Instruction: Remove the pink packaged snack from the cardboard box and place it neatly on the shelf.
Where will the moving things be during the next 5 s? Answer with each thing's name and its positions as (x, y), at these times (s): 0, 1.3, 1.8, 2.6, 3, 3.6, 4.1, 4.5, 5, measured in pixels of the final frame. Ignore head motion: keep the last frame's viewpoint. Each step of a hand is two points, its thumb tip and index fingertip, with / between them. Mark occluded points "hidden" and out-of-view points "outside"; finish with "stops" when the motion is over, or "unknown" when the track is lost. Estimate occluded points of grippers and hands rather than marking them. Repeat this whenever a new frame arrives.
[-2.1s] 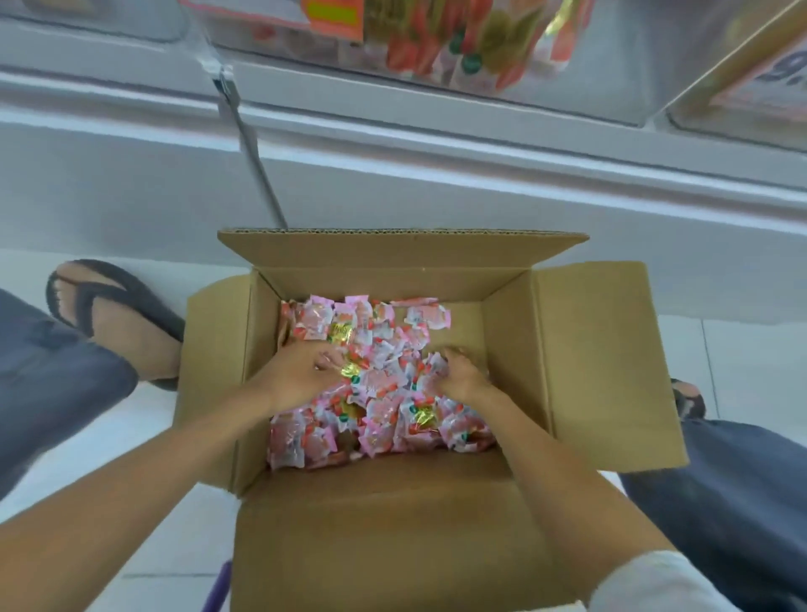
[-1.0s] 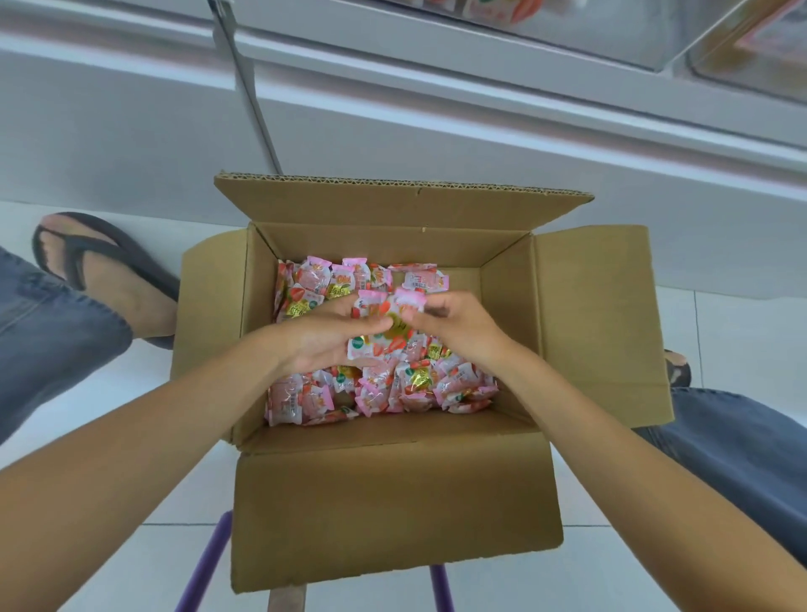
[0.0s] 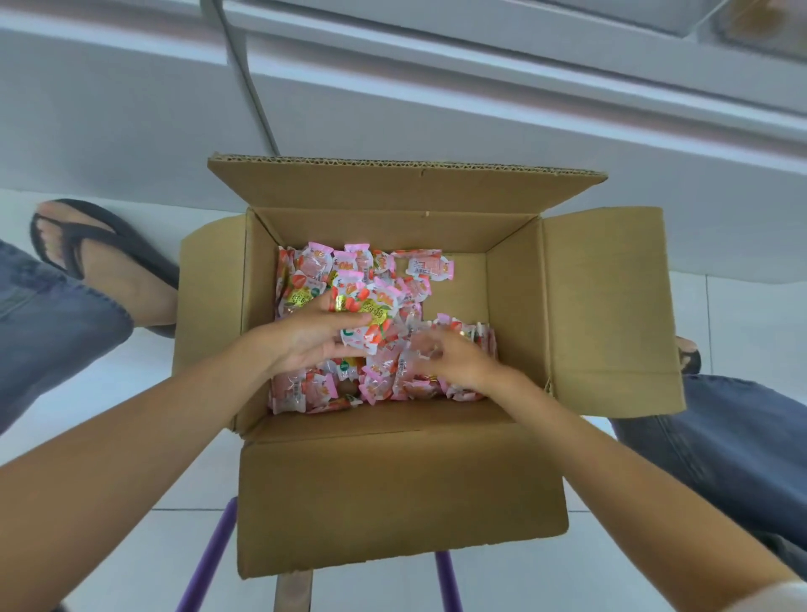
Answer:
bunch of pink snack packets: (367, 312) outside outside outside outside outside outside outside outside

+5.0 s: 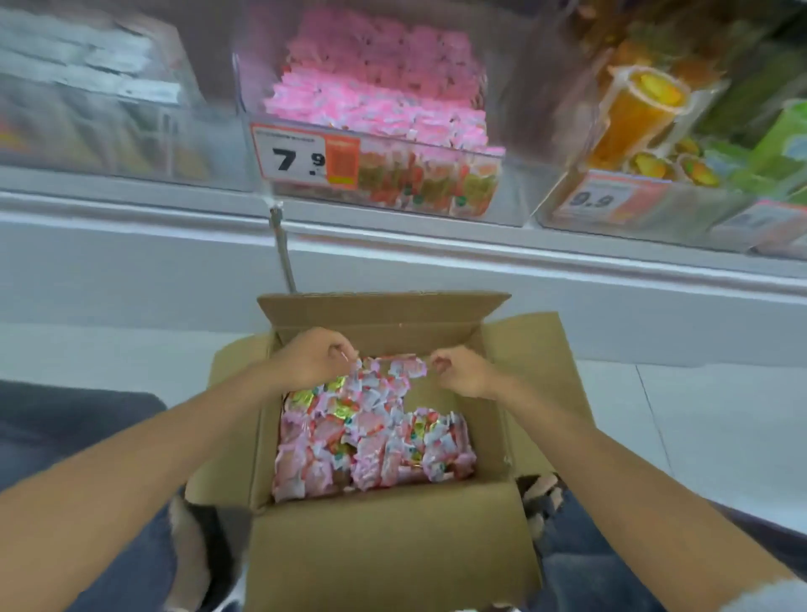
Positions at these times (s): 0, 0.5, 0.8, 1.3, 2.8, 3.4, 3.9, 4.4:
bunch of pink snack packets: hidden hidden hidden (352, 390) (379, 354) (382, 385) (351, 386) (391, 327)
left hand: (353, 369)/(354, 370) (349, 425)/(356, 420) (385, 421)/(382, 421) (354, 364)/(370, 380) (368, 368)/(382, 369) (394, 410)/(380, 393) (372, 384)/(347, 389) (417, 361)/(417, 340)
right hand: (434, 380)/(427, 369) (430, 475)/(430, 451) (421, 407)/(435, 415) (410, 366)/(401, 363) (373, 368)/(377, 348) (399, 370)/(389, 367) (431, 405)/(427, 403) (408, 332)/(410, 332)

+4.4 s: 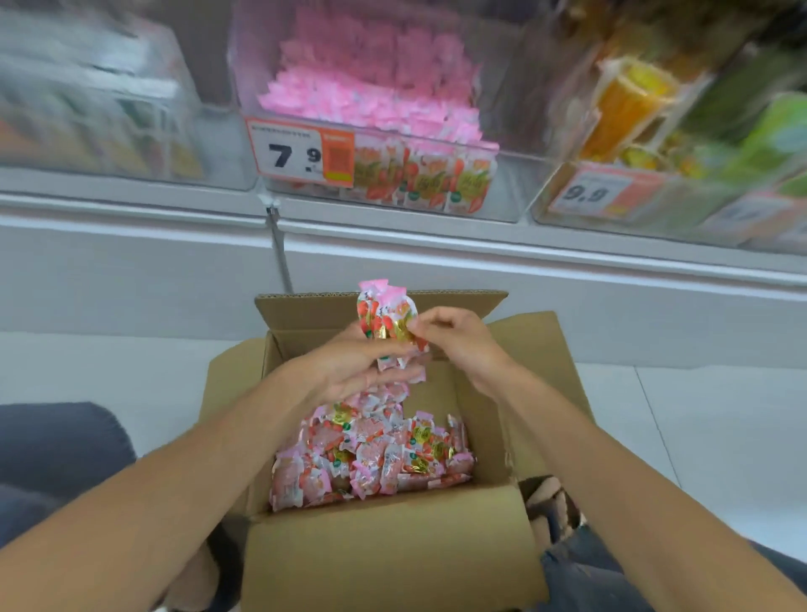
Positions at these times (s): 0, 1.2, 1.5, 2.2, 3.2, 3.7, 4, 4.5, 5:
bunch of pink snack packets: (388, 322) (513, 67) (501, 56) (498, 55) (492, 72) (489, 76) (486, 69) (495, 74) (495, 74)
left hand: (416, 354)/(416, 335) (521, 125)/(527, 112) (505, 106)/(511, 77) (428, 81)/(416, 45) (425, 85)/(413, 44) (425, 86)/(414, 45) (422, 81)/(404, 51) (405, 222)/(401, 224) (344, 404)/(347, 405)
right hand: (406, 326)/(408, 326) (511, 76)/(495, 57) (507, 92)/(497, 56) (494, 71)/(492, 40) (492, 76)/(492, 42) (489, 89)/(490, 36) (484, 82)/(486, 41) (444, 242)/(444, 233) (433, 435)/(430, 403)

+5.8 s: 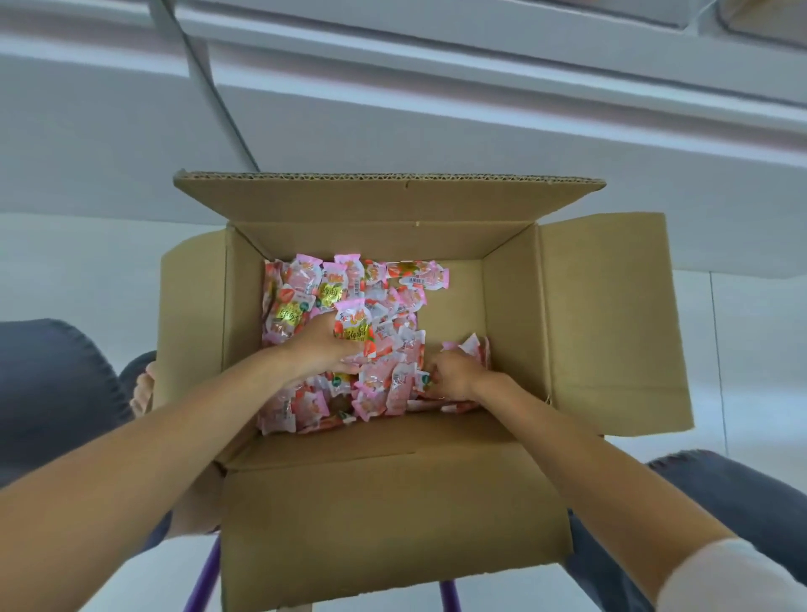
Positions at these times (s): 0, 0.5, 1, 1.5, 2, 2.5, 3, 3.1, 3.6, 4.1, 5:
bunch of pink snack packets: (353, 328) (394, 321) (361, 311) (378, 280) (364, 286) (342, 265) (338, 231) (313, 219) (389, 287) (378, 298) (342, 270)
left hand: (364, 351)/(339, 312) (405, 332)/(382, 309) (374, 323)/(354, 307) (402, 323)/(396, 302) (391, 333)/(379, 298) (371, 289)/(356, 268) (369, 270)/(366, 244) (348, 256)/(343, 232) (352, 238)/(403, 271) (396, 319)/(393, 275) (357, 249)/(379, 255)
right hand: (423, 395)/(427, 390) (426, 314)/(417, 296) (435, 318)/(430, 308) (407, 293)/(418, 291) (426, 316)/(435, 325) (404, 303)/(403, 314) (430, 281)/(425, 249) (473, 254)/(496, 205) (409, 314)/(411, 232) (400, 274)/(398, 251) (383, 295)/(369, 277)

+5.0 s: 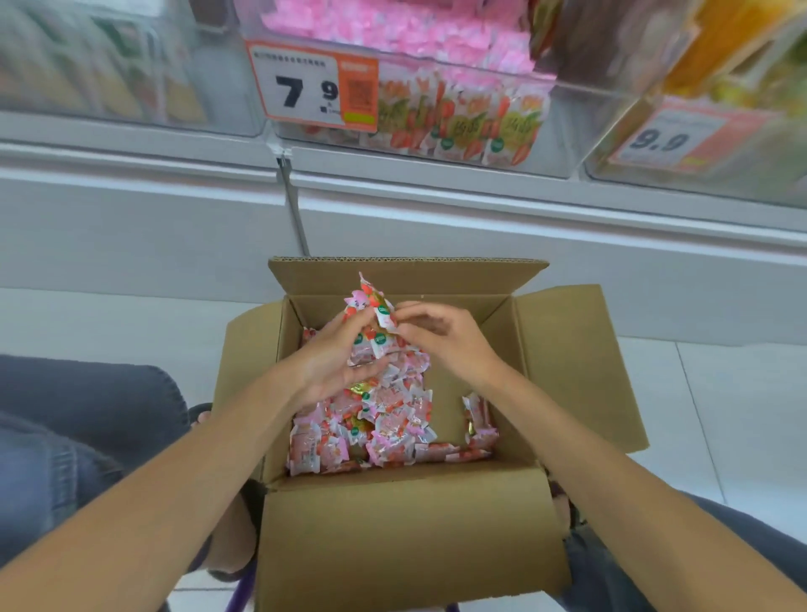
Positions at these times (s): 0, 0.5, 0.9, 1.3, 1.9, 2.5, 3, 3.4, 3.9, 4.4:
bunch of pink snack packets: (372, 319) (440, 234) (464, 178) (491, 160) outside (552, 31) (540, 30) (541, 27) stops
left hand: (383, 304)/(397, 311) (467, 306)/(468, 235) (473, 253)/(501, 190) (531, 208)/(547, 180) outside outside (466, 3)/outside (464, 7)/outside stops
right hand: (400, 336)/(390, 324) (458, 267)/(438, 250) (478, 168)/(465, 87) (497, 123)/(476, 118) outside outside (536, 82)/outside (538, 50)/outside (538, 63)/outside (536, 38)/outside

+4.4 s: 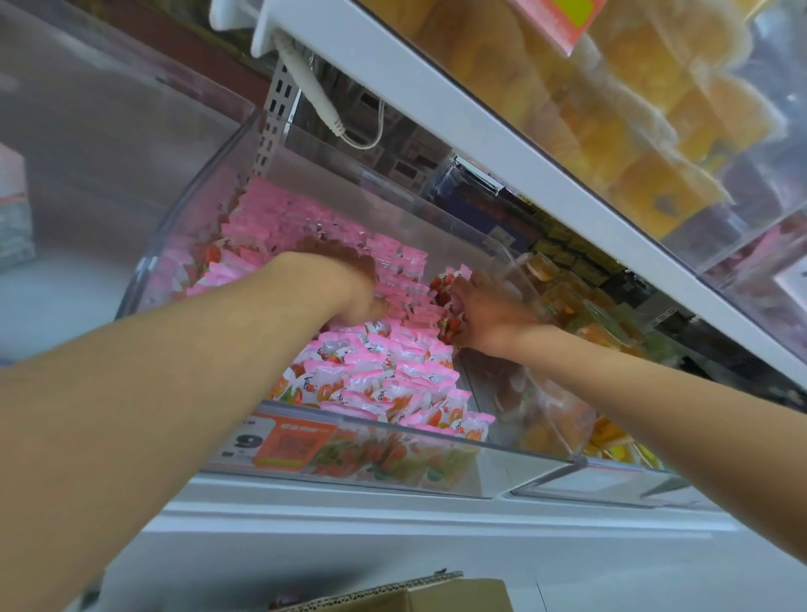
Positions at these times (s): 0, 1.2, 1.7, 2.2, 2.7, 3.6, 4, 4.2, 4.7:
left hand: (391, 304)/(360, 267) outside outside outside outside outside outside outside outside
right hand: (448, 332)/(448, 277) outside outside outside outside outside outside outside outside

